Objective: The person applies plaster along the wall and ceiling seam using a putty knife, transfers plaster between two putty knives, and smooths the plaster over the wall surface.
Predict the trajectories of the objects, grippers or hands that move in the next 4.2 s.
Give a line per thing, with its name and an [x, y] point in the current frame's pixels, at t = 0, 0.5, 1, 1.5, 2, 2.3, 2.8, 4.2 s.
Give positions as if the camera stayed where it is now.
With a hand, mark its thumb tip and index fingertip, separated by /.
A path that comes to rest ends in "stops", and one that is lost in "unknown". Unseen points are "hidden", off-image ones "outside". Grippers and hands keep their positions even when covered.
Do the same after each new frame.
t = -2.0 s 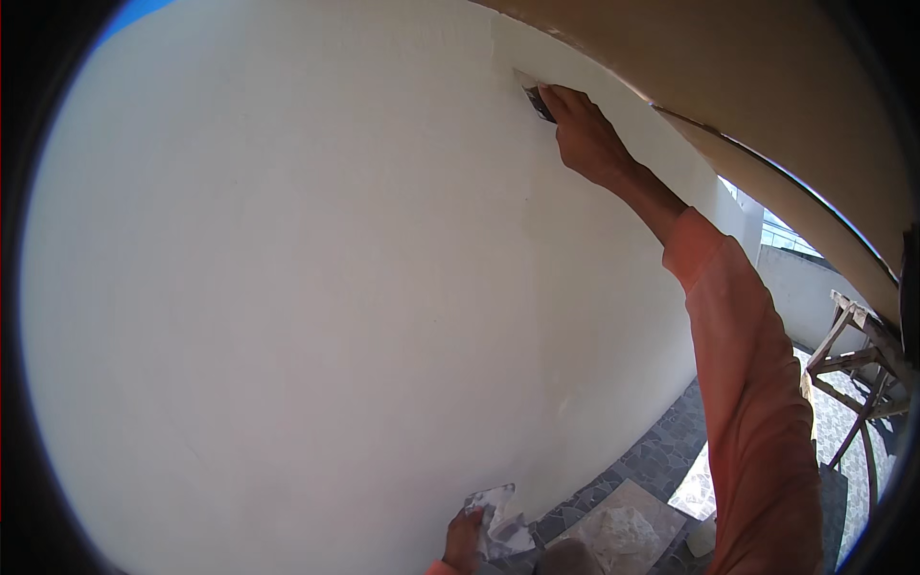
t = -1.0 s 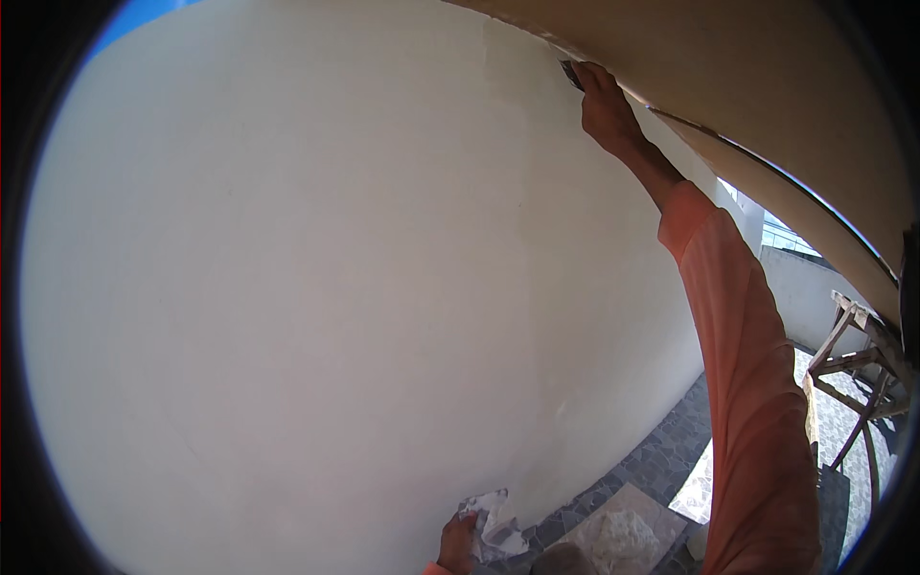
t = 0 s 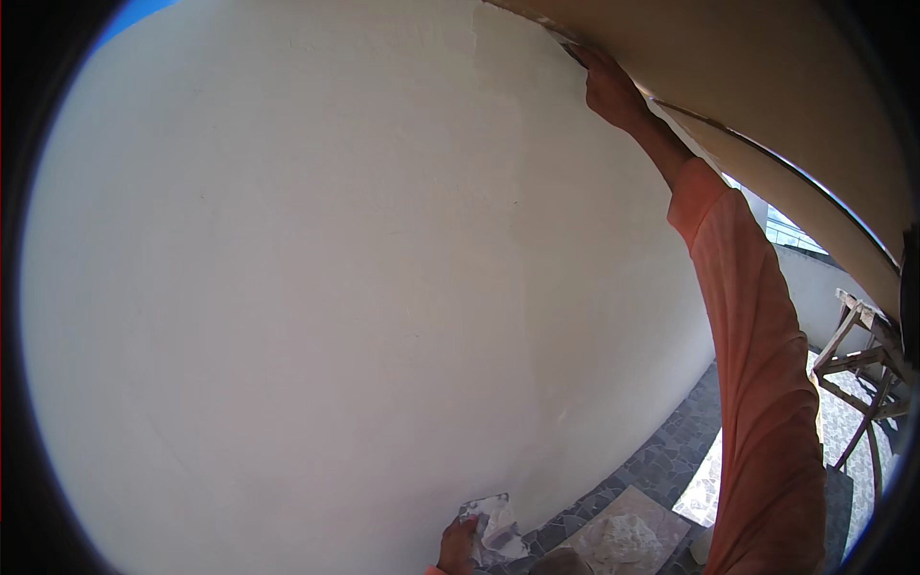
putty knife with black grip: [571, 47] [581, 42] [582, 45] [559, 61] [535, 106] [494, 26] [483, 63] [510, 497]
wide plaster-smeared steel scraper: [493, 529] [492, 527] [491, 527] [491, 530] [489, 534] [488, 536] [490, 538] [455, 449]
left hand: [473, 515]/[483, 510] [475, 516]/[484, 507] [471, 513]/[481, 508] [473, 516]/[484, 511] [468, 519]/[479, 513] [469, 520]/[480, 516] [468, 523]/[479, 517] [443, 457]/[470, 432]
right hand: [594, 70]/[573, 41] [598, 64]/[572, 35] [599, 63]/[579, 41] [578, 84]/[554, 53] [568, 132]/[537, 97] [532, 50]/[500, 21] [517, 94]/[490, 54] [533, 522]/[503, 506]

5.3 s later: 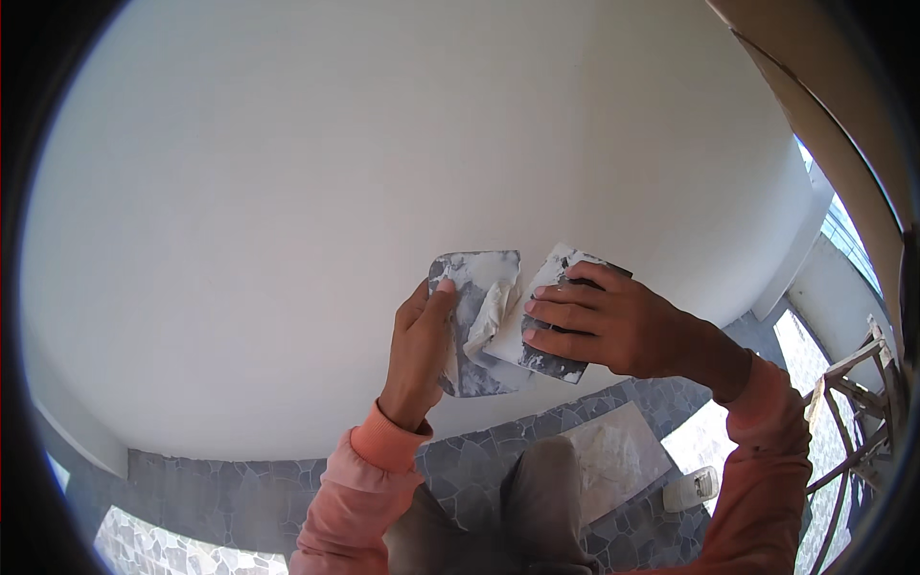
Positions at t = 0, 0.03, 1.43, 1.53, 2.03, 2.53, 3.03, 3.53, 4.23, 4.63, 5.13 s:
putty knife with black grip: [558, 312] [558, 309] outside outside outside [580, 115] [515, 320] [495, 343] [635, 31] [610, 21] [587, 116]
wide plaster-smeared steel scraper: [479, 322] [480, 318] [474, 340] [476, 340] [473, 343] [466, 339] [457, 318] [458, 318] [463, 332] [461, 341] [460, 341]
left hand: [447, 278]/[470, 277] [446, 279]/[469, 278] [439, 308]/[468, 305] [441, 309]/[468, 306] [441, 313]/[466, 308] [429, 311]/[455, 305] [411, 287]/[440, 285] [417, 289]/[445, 301] [419, 302]/[441, 307] [421, 311]/[445, 313] [421, 309]/[457, 309]
right hand: [569, 336]/[536, 328] [567, 337]/[534, 330] outside outside [619, 13]/outside [588, 137]/[575, 98] [560, 323]/[512, 304] [546, 338]/[500, 335] [660, 51]/[633, 30] [636, 43]/[603, 9] [594, 136]/[570, 101]

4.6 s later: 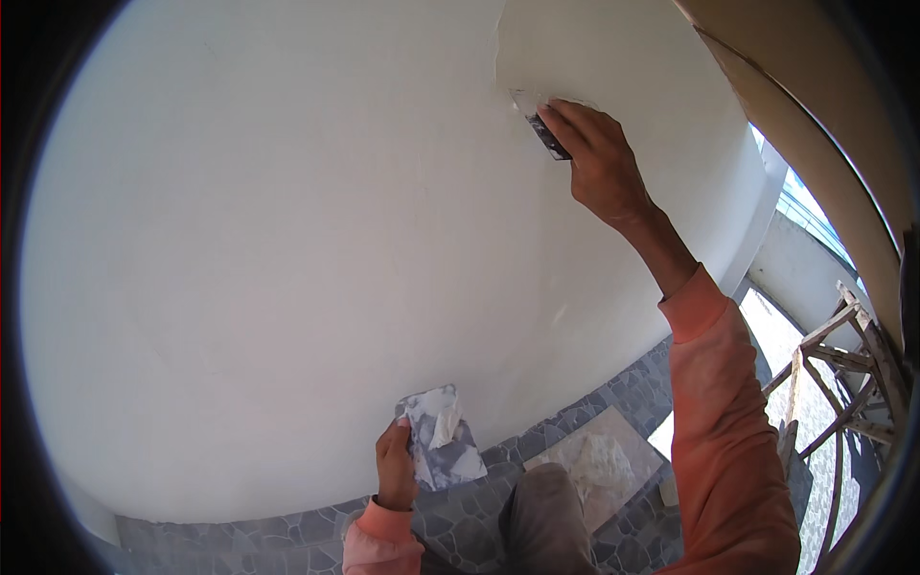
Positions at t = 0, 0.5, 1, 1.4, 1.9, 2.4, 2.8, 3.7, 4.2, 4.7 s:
putty knife with black grip: [549, 124] [528, 225] [543, 185] [522, 130] [511, 290] [481, 436] [470, 444] [574, 64] [557, 177] [539, 309]
right hand: [577, 143]/[541, 112] [536, 241]/[510, 215] [560, 207]/[539, 168] [543, 154]/[516, 119] [510, 305]/[498, 283] [516, 430]/[478, 432] [500, 444]/[469, 447] [607, 85]/[574, 52] [572, 191]/[543, 166] [542, 323]/[528, 304]

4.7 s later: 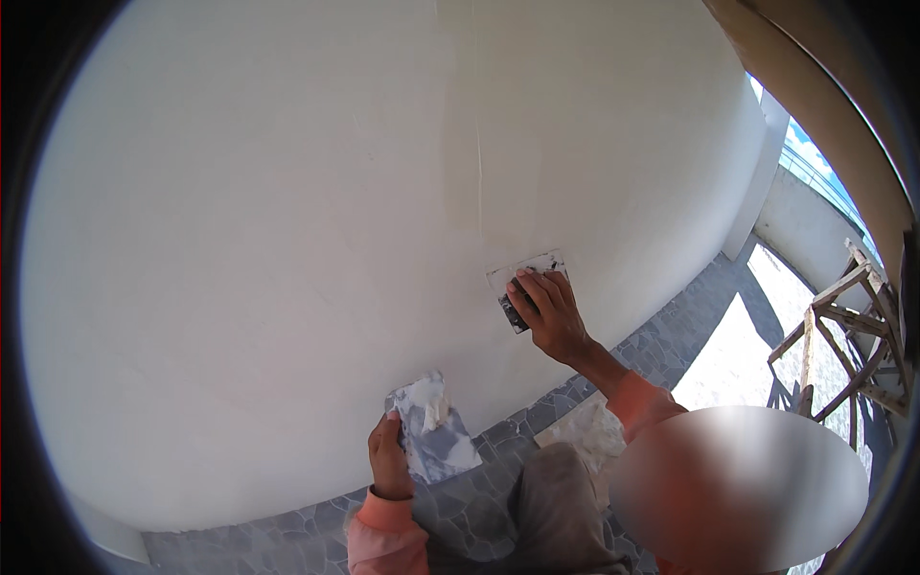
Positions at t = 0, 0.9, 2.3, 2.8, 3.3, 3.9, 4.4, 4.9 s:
putty knife with black grip: [525, 287] [505, 151] [509, 298] [475, 422] [485, 434] [500, 264] [493, 327] [494, 373]
wide plaster-smeared steel scraper: [431, 427] [431, 428] [429, 428] [429, 420] [425, 418] [420, 439] stops
left hand: [392, 412]/[415, 406] [391, 414]/[411, 406] [391, 414]/[412, 405] [381, 399]/[402, 416] [379, 400]/[400, 422] [375, 424]/[390, 448] [372, 430]/[388, 446] [373, 428]/[391, 438]
right hand: [529, 301]/[512, 283] [522, 166]/[492, 139] [523, 314]/[506, 289] [509, 420]/[471, 414] [522, 420]/[485, 426] [526, 278]/[502, 255] [492, 335]/[479, 321] [504, 372]/[490, 355]

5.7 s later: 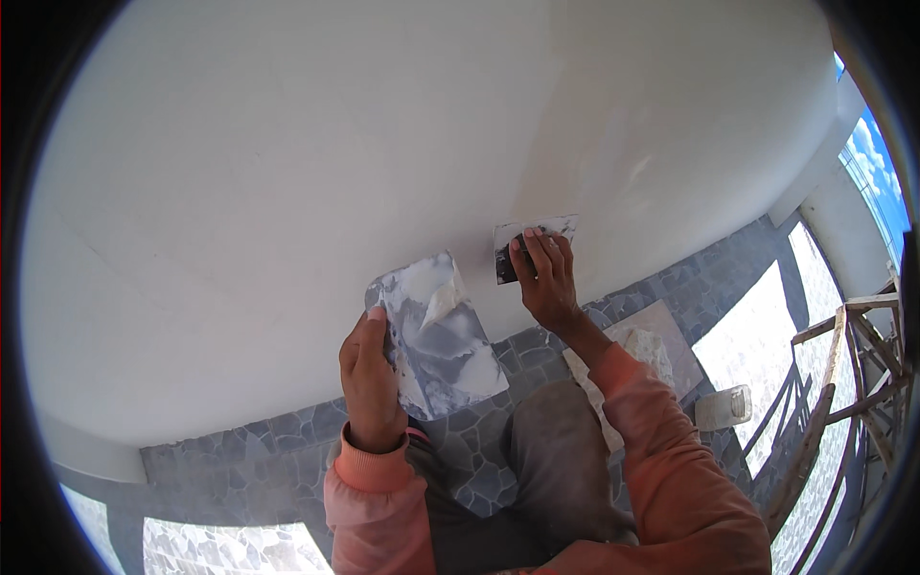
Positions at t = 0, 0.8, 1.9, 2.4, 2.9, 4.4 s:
putty knife with black grip: [529, 247] [561, 332] [567, 284] [529, 362] [567, 329] [545, 359]
wide plaster-smeared steel scraper: [436, 336] [458, 309] [501, 340] [481, 383] [478, 351] [508, 337]
left hand: [374, 309]/[398, 326] [425, 320]/[441, 323] [483, 352]/[485, 333] [458, 327]/[491, 315] [437, 320]/[461, 310] [503, 362]/[499, 339]
right hand: [526, 262]/[515, 240] [575, 334]/[564, 321] [597, 272]/[585, 259] [562, 390]/[529, 377] [590, 350]/[547, 338] [566, 336]/[559, 340]

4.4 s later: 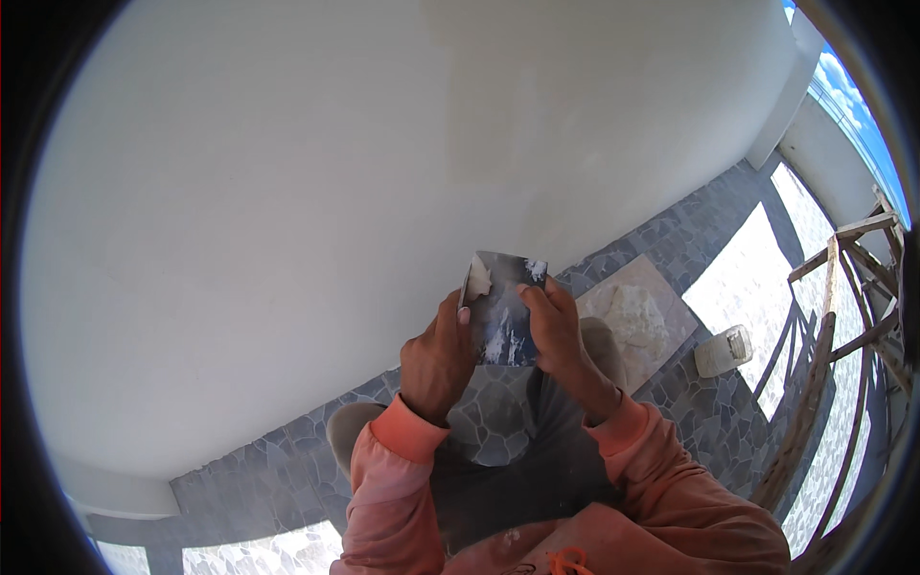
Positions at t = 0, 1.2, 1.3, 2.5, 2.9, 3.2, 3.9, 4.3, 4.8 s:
putty knife with black grip: [506, 308] [552, 87] [551, 93] [524, 57] [515, 183] [502, 239] [558, 148] [496, 209] [571, 98]
wide plaster-smeared steel scraper: [466, 290] [448, 329] [447, 329] [441, 324] [435, 329] stops
left hand: [464, 313]/[458, 294] [397, 307]/[422, 325] [395, 308]/[418, 330] [392, 303]/[417, 315] [380, 307]/[405, 327] [378, 305]/[408, 309] stops
right hand: [521, 283]/[516, 288] [563, 101]/[537, 77] [560, 108]/[536, 84] [545, 81]/[524, 48] [516, 199]/[503, 176] [515, 253]/[501, 228] [557, 170]/[563, 140] [510, 236]/[504, 195] [585, 118]/[565, 89]

